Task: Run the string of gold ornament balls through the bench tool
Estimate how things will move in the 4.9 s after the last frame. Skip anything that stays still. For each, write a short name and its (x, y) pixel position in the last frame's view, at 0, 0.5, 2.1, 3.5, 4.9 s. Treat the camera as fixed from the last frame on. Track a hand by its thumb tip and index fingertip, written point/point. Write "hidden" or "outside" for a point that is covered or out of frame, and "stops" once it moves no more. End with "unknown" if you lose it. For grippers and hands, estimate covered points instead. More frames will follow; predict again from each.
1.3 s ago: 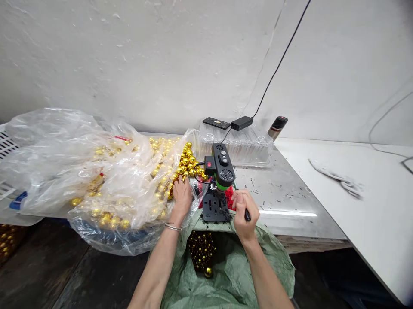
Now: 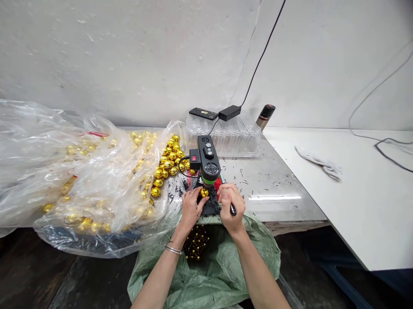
black drill press lever: (233, 209) (226, 214) (232, 210) (226, 214) (236, 204)
gold ornament ball: hidden hidden hidden (180, 183) (190, 189)
right hand: (226, 192)/(220, 204) (223, 201)/(215, 207) (225, 194)/(219, 206) (223, 202)/(216, 207) (226, 186)/(222, 201)

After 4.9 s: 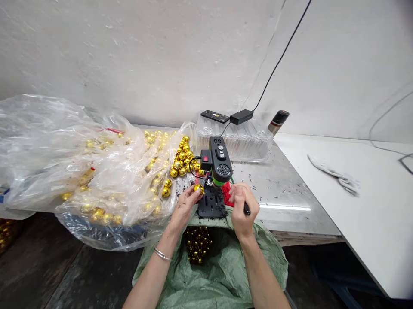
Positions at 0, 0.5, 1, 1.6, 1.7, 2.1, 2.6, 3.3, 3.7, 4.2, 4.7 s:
black drill press lever: (247, 209) (246, 211) (235, 220) (248, 208) (248, 207) (243, 214) (240, 213) (244, 212) (236, 218) (230, 218) (246, 210)
gold ornament ball: (199, 190) (211, 195) (213, 196) (211, 199) (210, 206) (215, 255) hidden hidden hidden hidden hidden
gold ornament ball: hidden hidden hidden hidden hidden hidden (179, 173) (211, 196) (213, 197) (212, 196) (209, 219)
left hand: (201, 189)/(202, 186) (212, 199)/(210, 191) (213, 200)/(211, 193) (212, 205)/(210, 196) (212, 211)/(209, 199) (185, 176)/(187, 169) (187, 171)/(186, 170) (211, 200)/(209, 191) (213, 200)/(210, 192) (214, 200)/(210, 192) (210, 217)/(205, 201)
right hand: (238, 190)/(232, 204) (237, 192)/(231, 205) (231, 207)/(224, 212) (237, 192)/(231, 205) (238, 190)/(232, 204) (236, 196)/(229, 209) (235, 197)/(229, 209) (237, 194)/(230, 206) (232, 203)/(225, 211) (229, 208)/(222, 212) (239, 190)/(233, 205)

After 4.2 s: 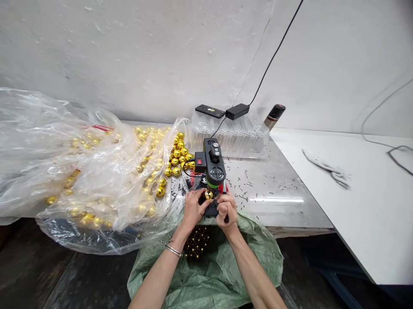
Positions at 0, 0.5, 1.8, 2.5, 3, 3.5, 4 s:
black drill press lever: (226, 218) (243, 211) (238, 215) (238, 214) (237, 216) (231, 220) (241, 213)
gold ornament ball: (208, 194) (205, 218) hidden hidden hidden hidden hidden
left hand: (210, 198)/(206, 190) (206, 216)/(201, 200) (206, 198)/(205, 188) (209, 198)/(207, 193) stops
right hand: (225, 207)/(218, 211) (235, 190)/(229, 206) (231, 196)/(223, 208) (231, 196)/(224, 208) (230, 198)/(224, 210) (228, 207)/(220, 211) (232, 196)/(226, 207)

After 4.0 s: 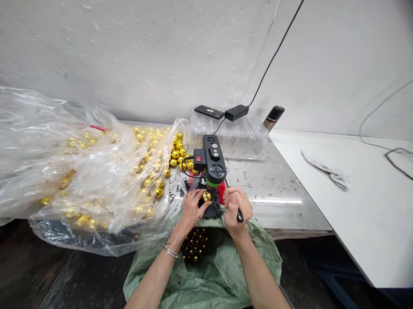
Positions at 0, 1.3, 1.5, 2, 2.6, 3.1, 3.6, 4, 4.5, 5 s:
black drill press lever: (239, 215) (236, 216) (235, 217) (240, 212) (245, 204) (243, 209) (229, 222) (234, 220) (238, 217) (237, 216)
gold ornament ball: hidden (196, 197) (191, 198) (191, 199) (200, 194) (208, 197) (207, 196) (206, 197) (201, 253) hidden
gold ornament ball: hidden (158, 191) (158, 191) (158, 191) (158, 191) (158, 191) (158, 191) (158, 191) (158, 191) (183, 187)
left hand: (208, 201)/(206, 192) (203, 197)/(199, 190) (197, 198)/(194, 188) (190, 194)/(191, 193) (202, 195)/(199, 189) (208, 199)/(207, 191) (208, 200)/(206, 191) (208, 200)/(206, 191) (178, 200)/(178, 189) (186, 189)/(184, 183)
right hand: (231, 198)/(224, 209) (229, 199)/(222, 211) (229, 199)/(222, 211) (232, 193)/(226, 207) (234, 183)/(230, 202) (232, 190)/(227, 205) (226, 208)/(218, 212) (229, 202)/(222, 212) (230, 198)/(223, 210) (230, 197)/(223, 210)

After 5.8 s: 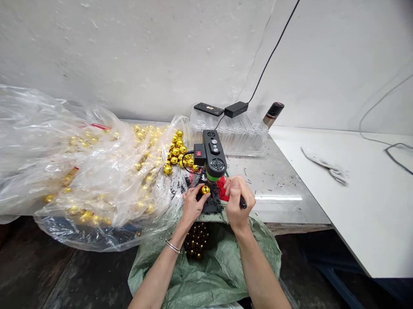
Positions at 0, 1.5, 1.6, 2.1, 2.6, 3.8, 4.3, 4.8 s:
black drill press lever: (243, 202) (229, 215) (224, 214) (241, 204) (238, 208) (240, 206) (230, 213) (224, 214)
gold ornament ball: (205, 190) (208, 192) (207, 192) (208, 210) hidden hidden hidden hidden
gold ornament ball: (168, 170) (168, 170) (168, 170) (168, 170) hidden (207, 192) stops
left hand: (207, 193)/(205, 185) (209, 195)/(207, 188) (209, 195)/(207, 188) (209, 215)/(209, 204) (173, 173)/(176, 167) (209, 194)/(206, 187) stops
right hand: (233, 183)/(227, 198) (225, 203)/(218, 207) (223, 203)/(216, 208) (233, 185)/(227, 200) (231, 190)/(224, 203) (232, 188)/(224, 200) (227, 199)/(219, 206) (222, 203)/(216, 208)

